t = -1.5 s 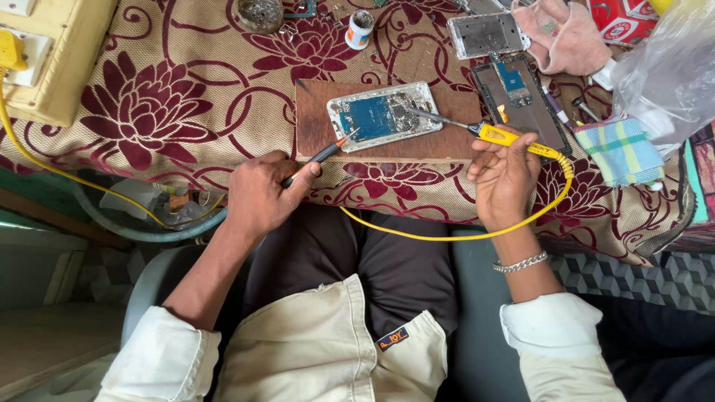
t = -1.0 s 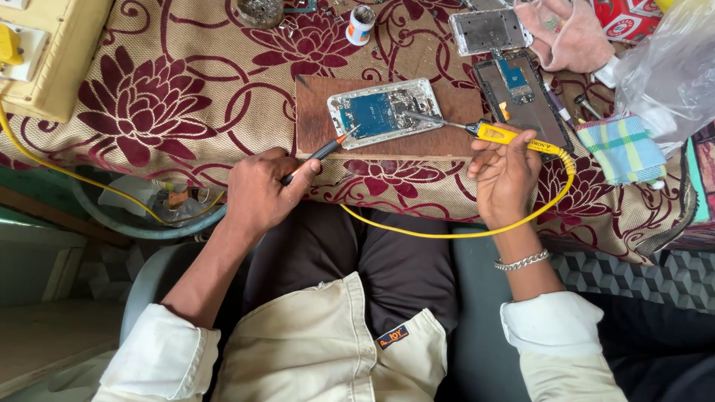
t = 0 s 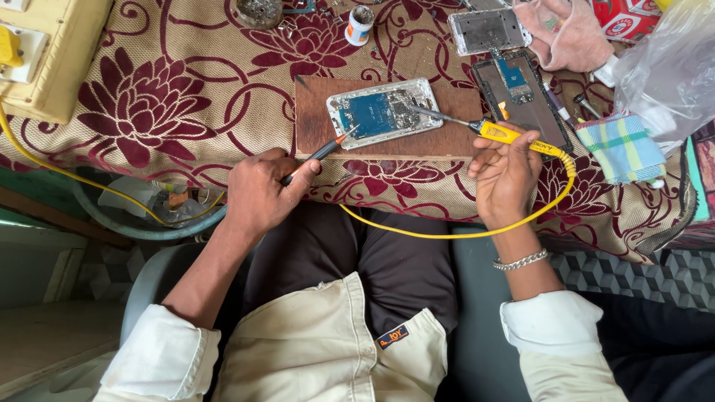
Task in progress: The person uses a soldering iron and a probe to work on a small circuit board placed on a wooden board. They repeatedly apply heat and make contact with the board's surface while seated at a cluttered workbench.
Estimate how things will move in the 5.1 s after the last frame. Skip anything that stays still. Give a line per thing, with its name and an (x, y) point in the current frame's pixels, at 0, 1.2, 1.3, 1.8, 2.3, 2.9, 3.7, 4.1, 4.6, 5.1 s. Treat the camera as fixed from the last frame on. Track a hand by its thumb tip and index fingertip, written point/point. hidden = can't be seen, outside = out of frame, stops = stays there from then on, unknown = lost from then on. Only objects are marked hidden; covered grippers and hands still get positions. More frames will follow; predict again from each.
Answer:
opened white phone with blue circuit board: (384, 113) (384, 113) (384, 113) (384, 113) (384, 113) (384, 113) (380, 116) (376, 122) (377, 124) (380, 128)
right hand: (539, 133)/(501, 125) (545, 134)/(503, 126) (546, 134)/(504, 126) (546, 134)/(504, 125) (546, 135)/(506, 124) (539, 134)/(501, 127) (536, 133)/(499, 128) (533, 133)/(495, 130) (530, 133)/(492, 131) (524, 135)/(489, 132)

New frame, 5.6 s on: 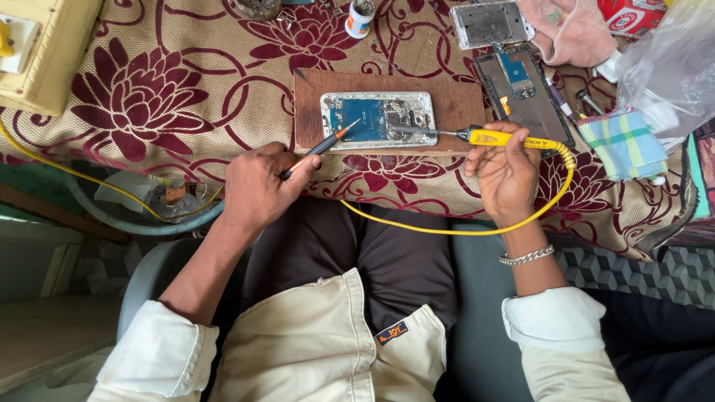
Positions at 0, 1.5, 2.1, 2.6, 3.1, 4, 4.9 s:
right hand: (528, 130)/(492, 129) (537, 127)/(492, 127) (533, 126)/(488, 129) (532, 129)/(490, 129) (539, 128)/(494, 131) (537, 130)/(493, 128) (543, 133)/(501, 127)

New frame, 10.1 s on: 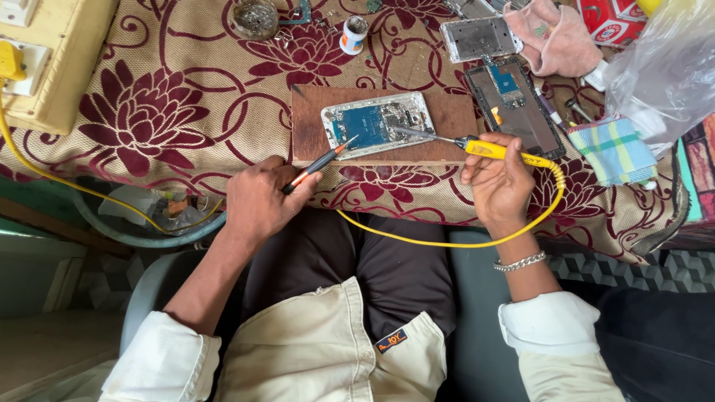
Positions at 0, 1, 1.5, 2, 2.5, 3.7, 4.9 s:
yellow soldering iron: (486, 148) (484, 148) (481, 150) (482, 150) (481, 150) (480, 149) (470, 152)
black and orange screwdriver probe: (322, 162) (314, 146) (296, 149) (294, 151) (290, 151) (294, 148) (296, 118)
left hand: (319, 178)/(292, 182) (310, 156)/(289, 183) (297, 149)/(271, 171) (283, 147)/(269, 180) (280, 145)/(262, 182) (291, 144)/(278, 178) (285, 103)/(272, 136)
right hand: (523, 140)/(488, 139) (519, 141)/(485, 138) (514, 142)/(482, 139) (514, 142)/(483, 139) (513, 141)/(482, 139) (510, 141)/(480, 139) (498, 145)/(470, 142)

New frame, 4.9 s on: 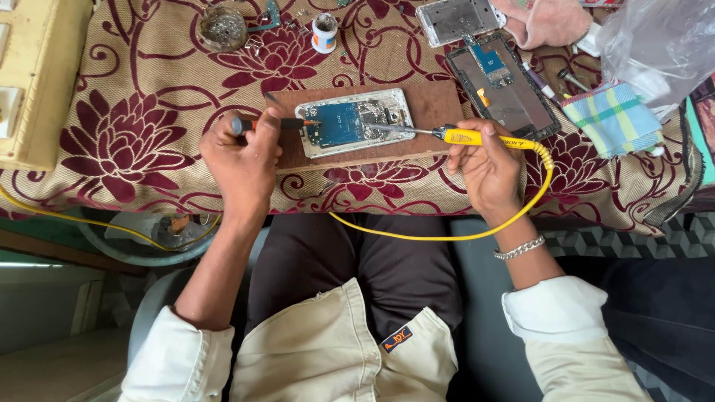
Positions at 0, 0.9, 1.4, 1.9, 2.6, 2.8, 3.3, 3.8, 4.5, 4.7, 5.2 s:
black and orange screwdriver probe: (281, 124) (290, 141) (280, 123) (285, 122) (276, 137) (285, 145) (279, 141) (305, 164) (298, 173) (293, 174) (298, 204)
opened white phone with blue circuit board: (355, 123) (350, 118) (352, 126) (354, 126) (352, 136) stops
left hand: (269, 110)/(260, 144) (302, 128)/(289, 153) (278, 120)/(275, 133) (280, 114)/(270, 140) (279, 116)/(268, 149) (288, 130)/(281, 154) (272, 125)/(261, 155) (306, 161)/(294, 189) (328, 196)/(326, 194) (320, 200)/(320, 193) (335, 210)/(329, 212)

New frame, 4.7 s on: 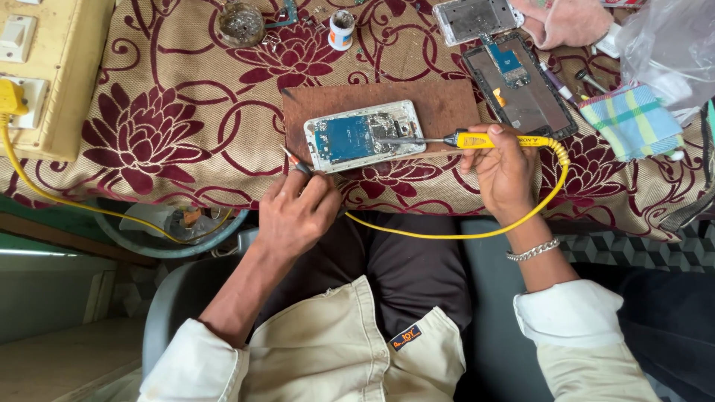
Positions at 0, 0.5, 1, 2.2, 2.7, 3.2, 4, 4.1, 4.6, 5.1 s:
black and orange screwdriver probe: (305, 171) (309, 201) (363, 234) (261, 150) (275, 151) (296, 162) (307, 160) stops
opened white phone with blue circuit board: (364, 136) (366, 136) (366, 136) (366, 136) (371, 134) (381, 138) stops
left hand: (330, 197)/(331, 190) (346, 207)/(340, 209) (416, 251)/(405, 254) (244, 149)/(228, 148) (268, 151)/(242, 133) (292, 161)/(261, 131) (303, 159)/(287, 152) (303, 159)/(287, 152) (301, 159)/(285, 153) (298, 159)/(281, 154)

